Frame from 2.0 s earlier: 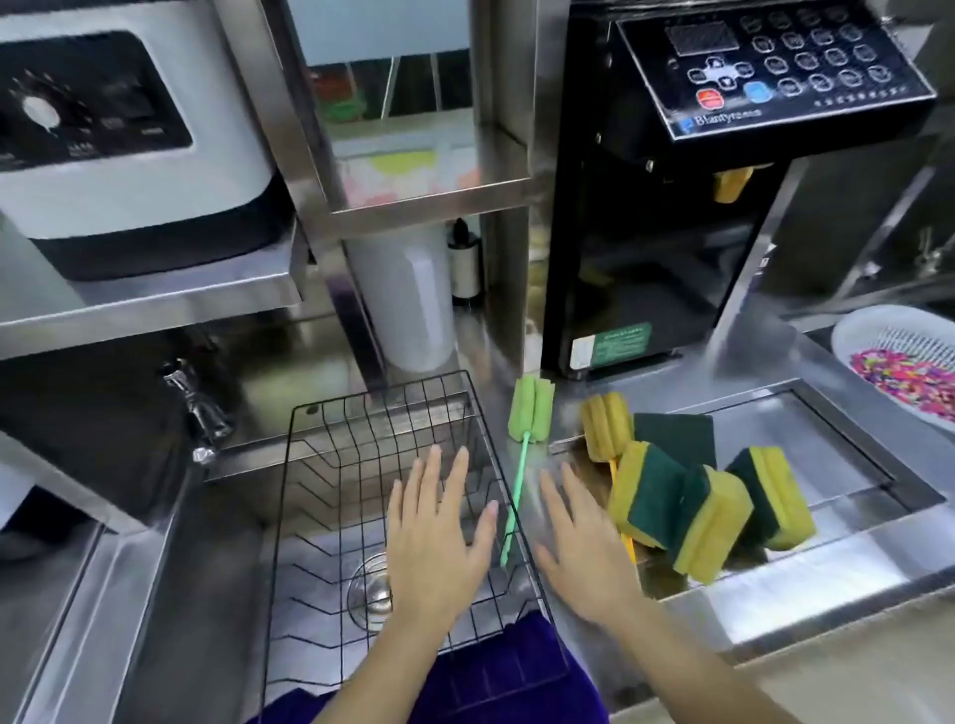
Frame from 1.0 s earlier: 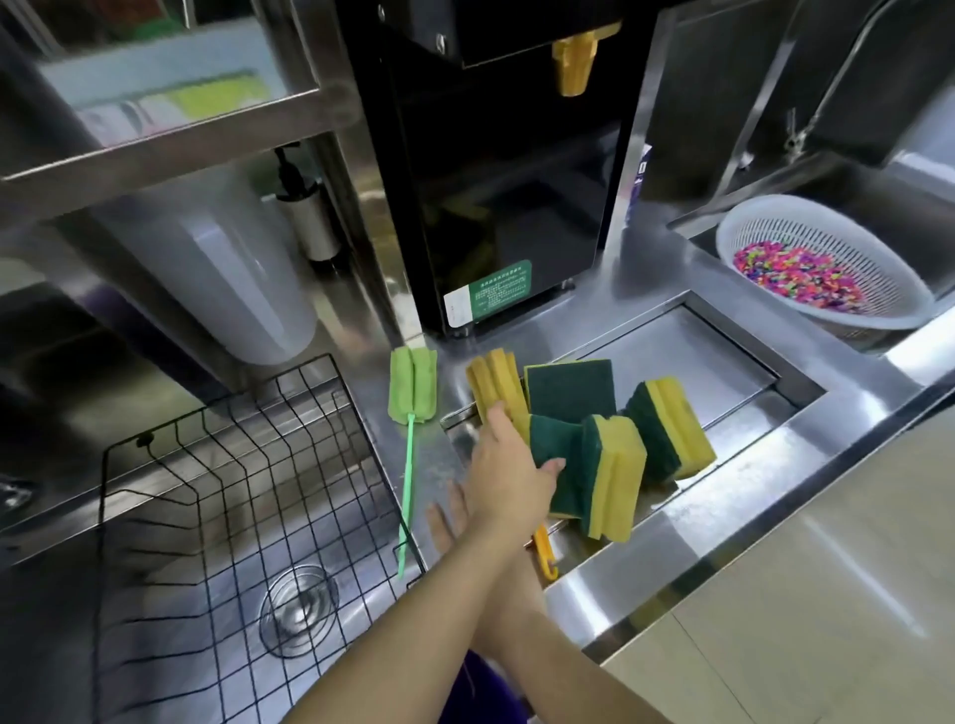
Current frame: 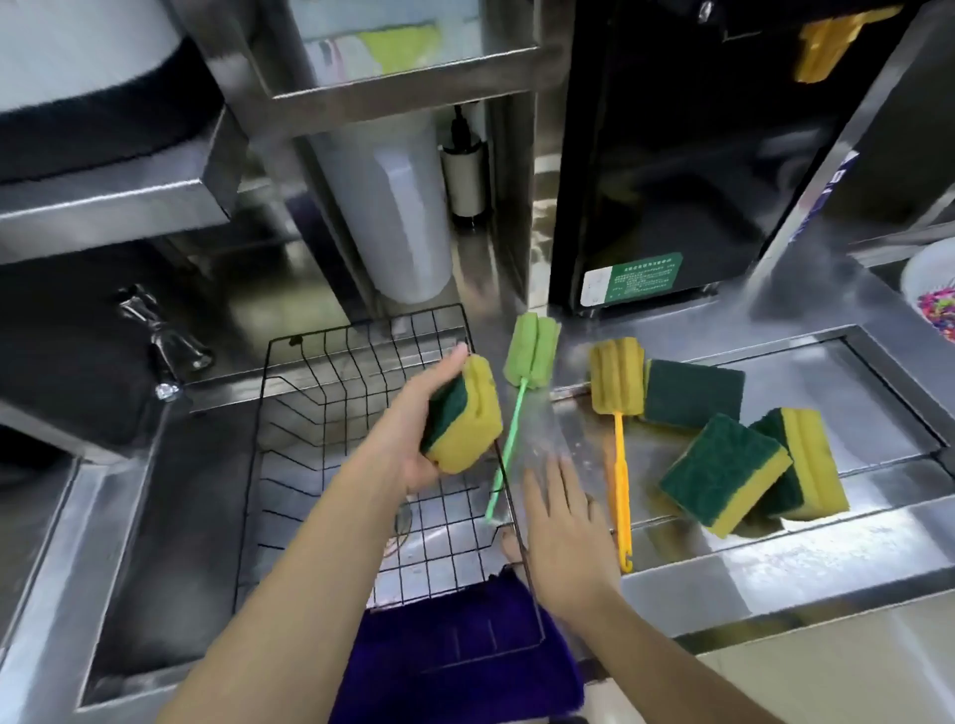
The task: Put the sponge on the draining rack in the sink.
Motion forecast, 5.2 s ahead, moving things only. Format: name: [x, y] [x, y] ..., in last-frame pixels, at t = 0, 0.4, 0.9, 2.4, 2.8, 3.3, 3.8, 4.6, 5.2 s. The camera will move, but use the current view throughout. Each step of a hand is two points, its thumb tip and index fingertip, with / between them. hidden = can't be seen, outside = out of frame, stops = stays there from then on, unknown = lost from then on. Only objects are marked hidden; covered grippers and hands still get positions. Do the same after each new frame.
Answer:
green and yellow sponge: [461, 415] [388, 397] [433, 390] stops
green and yellow sponge: [725, 475] [725, 475] [725, 475] [729, 422] [458, 377] [423, 443] [421, 447] [436, 476] [435, 476]
left hand: [476, 355]/[487, 375] [415, 374]/[355, 376] [445, 382]/[411, 356] [740, 466]/[688, 365] [491, 396]/[442, 356] [460, 458]/[414, 436] [455, 462]/[420, 456] [420, 411]/[390, 433] [421, 393]/[420, 384]

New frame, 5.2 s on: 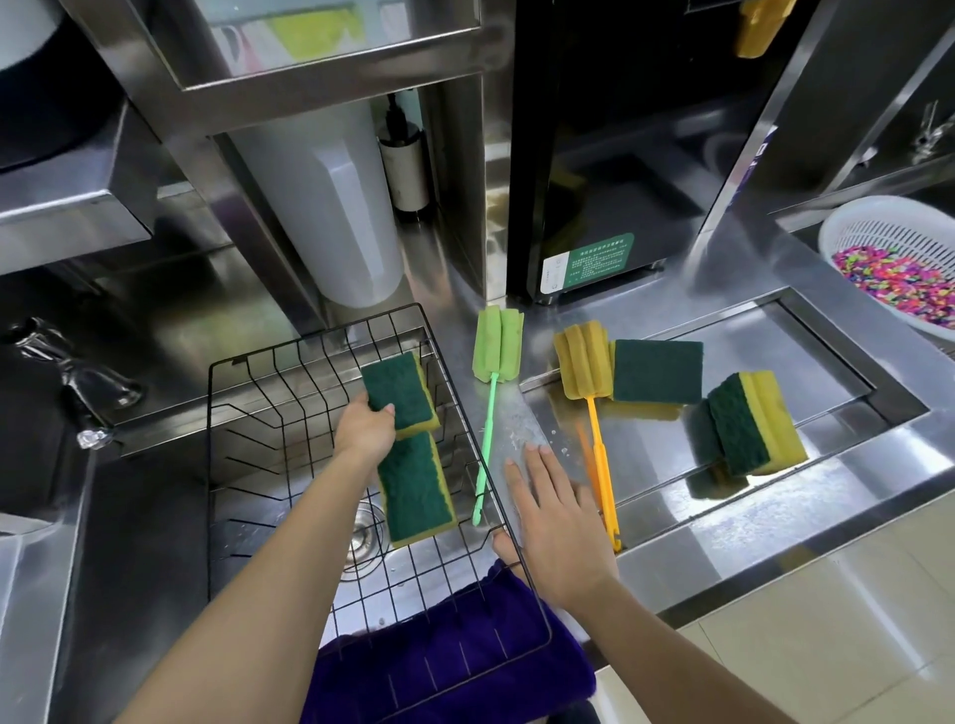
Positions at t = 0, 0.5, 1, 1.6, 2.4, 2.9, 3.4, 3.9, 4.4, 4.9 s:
green and yellow sponge: [416, 487] [417, 487] [419, 475] [425, 467] stops
green and yellow sponge: [755, 424] [755, 424] [755, 424] [755, 424] [755, 394] [440, 428] [408, 564] [411, 582] [416, 575] [440, 560]
left hand: [390, 402]/[386, 392] [430, 476]/[403, 465] [418, 451]/[385, 450] [656, 403]/[664, 327] [733, 403]/[730, 363] [417, 399]/[416, 403] [390, 533]/[407, 519] [392, 543]/[413, 554] [391, 545]/[394, 544] [404, 537]/[414, 528]
right hand: [493, 520]/[517, 474] [494, 524]/[516, 473] [495, 521]/[518, 476] [511, 519]/[516, 515] unknown

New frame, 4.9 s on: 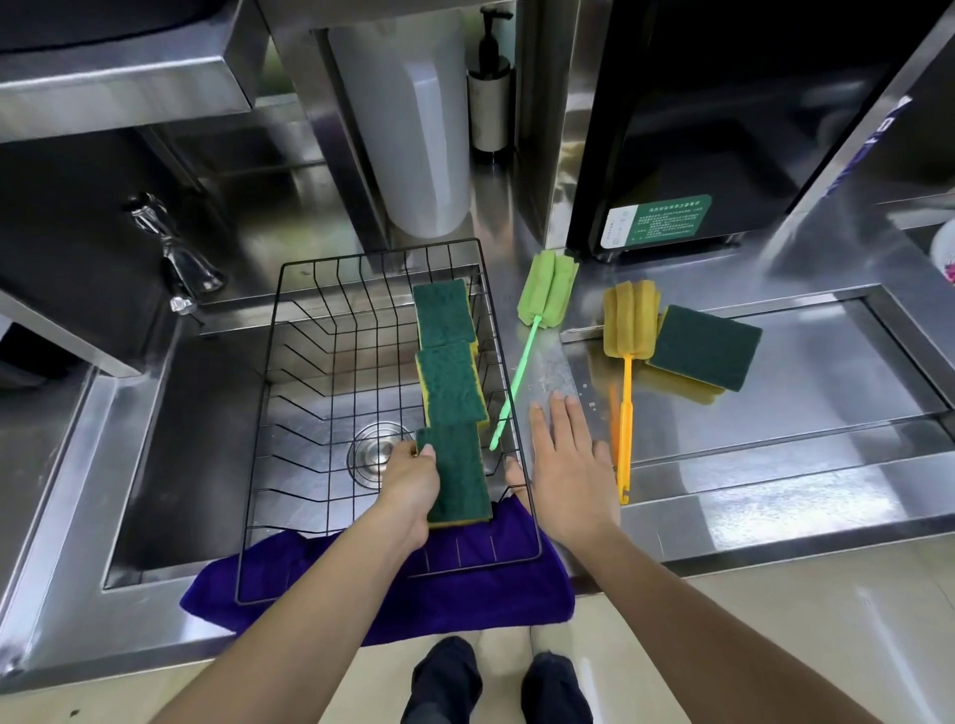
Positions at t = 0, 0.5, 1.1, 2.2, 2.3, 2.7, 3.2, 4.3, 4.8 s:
dark green and yellow sponge: [704, 348] [704, 348] [704, 348] [713, 342] [735, 328] [594, 205] [358, 314] [390, 333] [385, 332]
left hand: [425, 447]/[436, 443] [462, 461]/[457, 422] [461, 347]/[430, 338] [676, 365]/[716, 304] [711, 357]/[730, 286] [624, 228]/[561, 168] [393, 308]/[327, 312] [379, 325]/[347, 330] [414, 365]/[368, 346]
right hand: [533, 458]/[538, 393] [521, 457]/[539, 418] [523, 457]/[539, 403] [523, 449]/[527, 443] [519, 453]/[531, 432] [517, 458]/[538, 422] [514, 446]/[541, 428] [524, 427]/[544, 427] [518, 459]/[543, 420]

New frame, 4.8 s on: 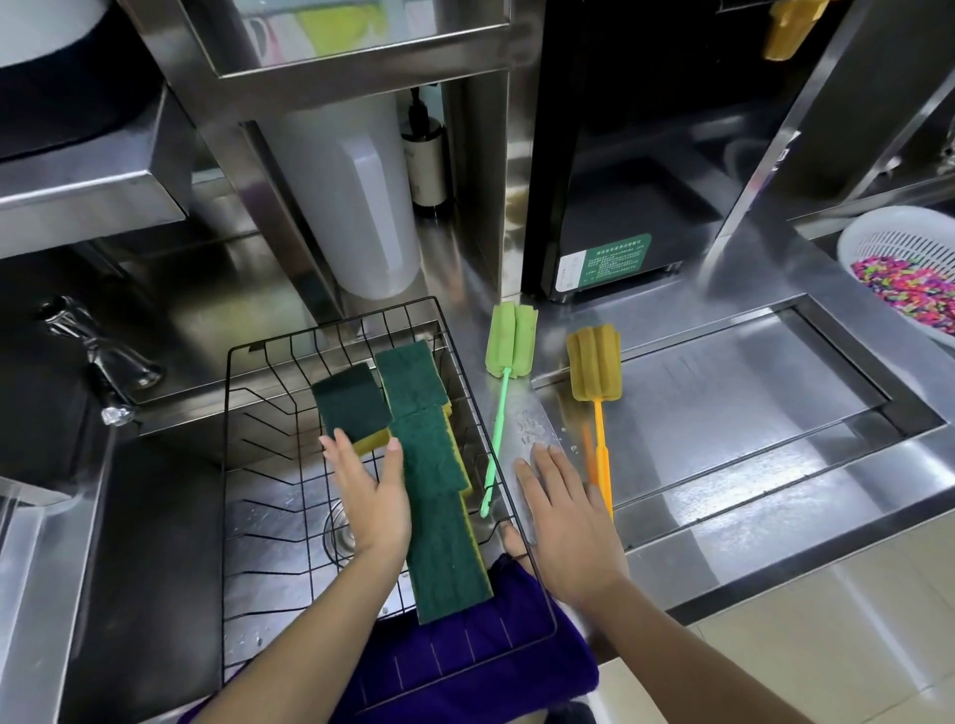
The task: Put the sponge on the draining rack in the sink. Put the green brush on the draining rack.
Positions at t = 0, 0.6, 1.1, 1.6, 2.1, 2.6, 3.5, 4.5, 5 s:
green sponge brush: [506, 375] [506, 375] [506, 375] [506, 375] [526, 360] [564, 378] [592, 380] [306, 443] [312, 480]
left hand: [389, 438]/[335, 424] [367, 421]/[340, 423] [364, 424]/[345, 424] [466, 356]/[457, 344] [516, 392]/[512, 365] [558, 398]/[559, 399] [587, 398]/[586, 396] [319, 462]/[308, 472] [315, 502]/[304, 500]
right hand: [512, 520]/[528, 472] [508, 519]/[526, 475] [509, 518]/[527, 472] [509, 516]/[526, 475] [508, 526]/[525, 474] [509, 525]/[526, 470] [506, 516]/[526, 460] [504, 500]/[527, 480] [508, 519]/[529, 478]

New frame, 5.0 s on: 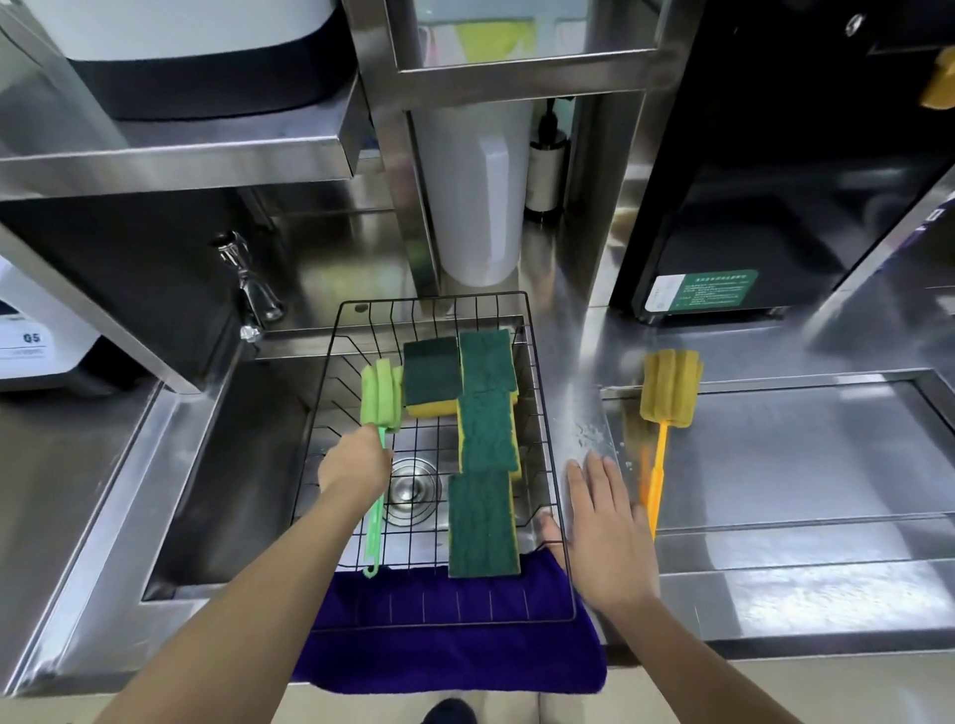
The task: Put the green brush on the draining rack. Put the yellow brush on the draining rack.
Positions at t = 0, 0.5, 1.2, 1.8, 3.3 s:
yellow sponge brush: [664, 425] [664, 425] [660, 424] [630, 323] [402, 422]
left hand: [381, 448]/[372, 445] [473, 373]/[456, 368] [686, 462]/[648, 449] [648, 365]/[623, 380] [417, 464]/[399, 476]
right hand: [549, 509]/[577, 481] [552, 493]/[573, 479] [568, 542]/[581, 527] [549, 511]/[572, 473] [548, 508]/[575, 474]

